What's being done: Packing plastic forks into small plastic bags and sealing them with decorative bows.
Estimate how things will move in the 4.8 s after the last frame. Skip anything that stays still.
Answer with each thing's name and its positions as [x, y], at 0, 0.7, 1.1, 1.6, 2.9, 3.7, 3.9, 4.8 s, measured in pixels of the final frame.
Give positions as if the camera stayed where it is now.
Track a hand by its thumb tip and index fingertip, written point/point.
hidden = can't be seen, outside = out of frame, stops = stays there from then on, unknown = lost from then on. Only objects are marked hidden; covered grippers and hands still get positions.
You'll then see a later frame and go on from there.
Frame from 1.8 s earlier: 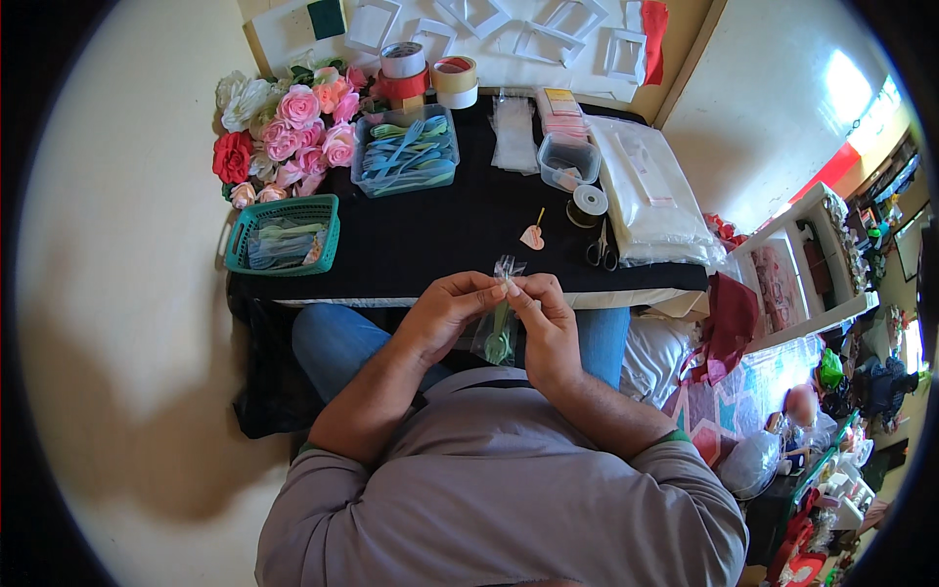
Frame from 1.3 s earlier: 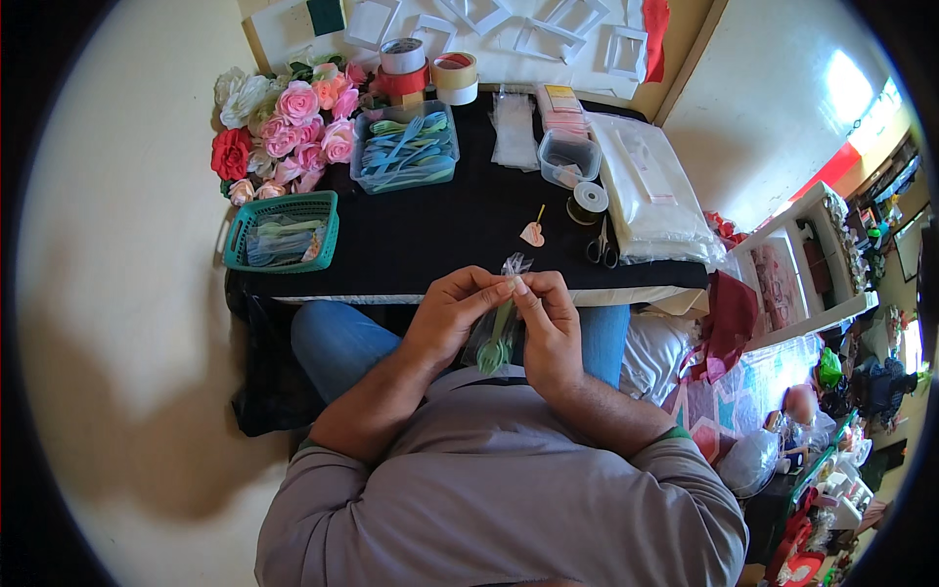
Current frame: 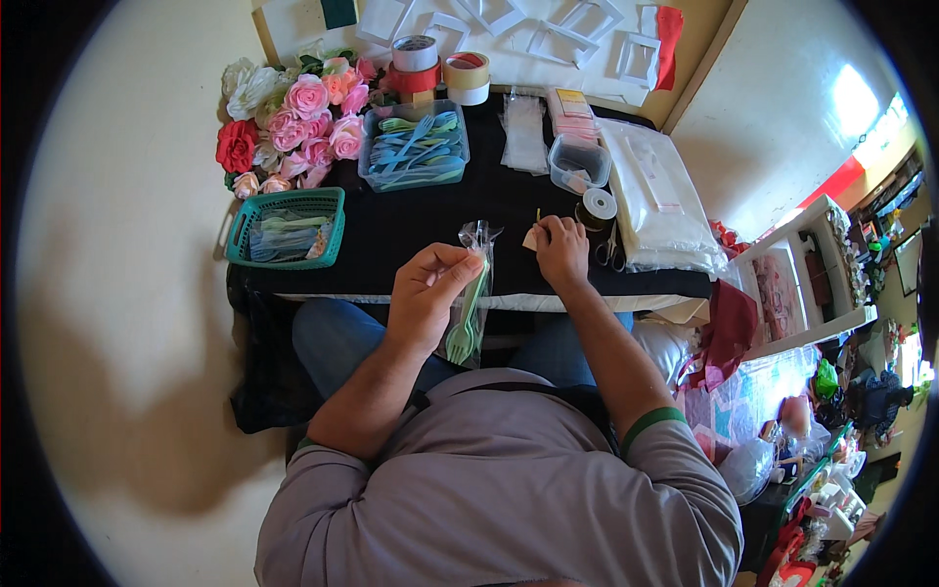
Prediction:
clear plastic bag of green forks: [469, 301] [470, 303] [483, 312] [486, 314] [491, 311] [503, 299] stops
pink heart tag with gold twist tie: [533, 238] [534, 282] [522, 295] [534, 294] [540, 291] [541, 316] stops
left hand: [471, 262]/[475, 259] [478, 263]/[479, 259] [493, 274]/[496, 267] [491, 280]/[495, 269] [497, 293]/[498, 275] [496, 293]/[511, 284] [490, 292]/[495, 254] [493, 314]/[502, 287]
right hand: [539, 227]/[547, 223] [536, 267]/[531, 260] [517, 280]/[520, 267] [517, 282]/[513, 273] [525, 294]/[522, 285] [514, 320]/[526, 313] [514, 323]/[526, 320] [512, 318]/[518, 309]

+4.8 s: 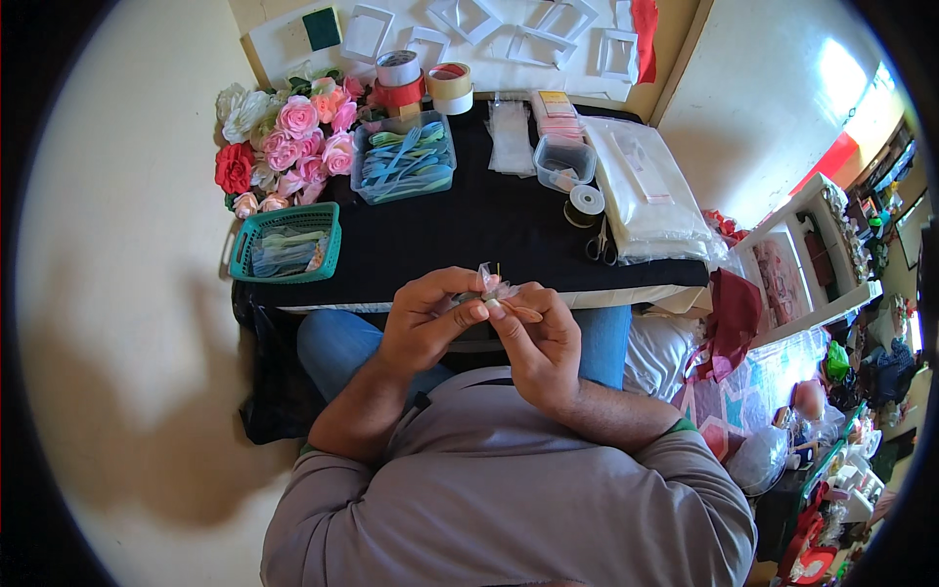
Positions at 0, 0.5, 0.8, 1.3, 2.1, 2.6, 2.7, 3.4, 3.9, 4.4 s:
clear plastic bag of green forks: [486, 293] [465, 315] [469, 334] [470, 325] [473, 300] [424, 287] [425, 287] [472, 325] [470, 324] [478, 304]
pink heart tag with gold twist tie: [521, 311] [474, 317] [459, 340] [469, 338] [495, 317] [490, 322] [497, 323] [474, 319] [480, 331] [500, 322]
left hand: [478, 311]/[485, 285] [453, 293]/[465, 275] [447, 311]/[463, 306] [453, 305]/[466, 300] [471, 296]/[474, 286] [477, 311]/[489, 304] [478, 314]/[496, 306] [454, 285]/[464, 269] [462, 298]/[470, 286] [481, 304]/[484, 301]
right hand: [496, 314]/[502, 305] [489, 352]/[485, 307] [489, 325]/[490, 281] [483, 316]/[485, 292] [491, 290]/[494, 294] [498, 289]/[490, 305] [501, 290]/[494, 309] [490, 309]/[497, 283] [493, 306]/[504, 293] [496, 285]/[489, 298]

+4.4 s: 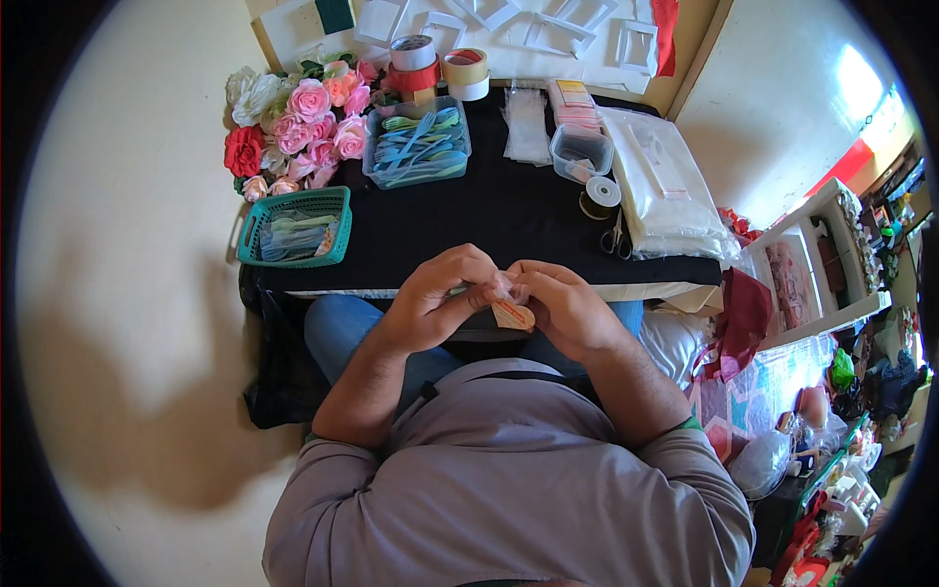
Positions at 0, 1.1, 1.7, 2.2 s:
clear plastic bag of green forks: [490, 295] [470, 319] [472, 326] [459, 330]
pink heart tag with gold twist tie: [512, 314] [505, 319] [502, 310] [487, 313]
left hand: [494, 295]/[497, 291] [484, 285]/[489, 279] [479, 276]/[486, 274] [467, 285]/[479, 280]
right hand: [510, 275]/[501, 288] [509, 274]/[505, 290] [512, 290]/[501, 278] [500, 301]/[495, 293]

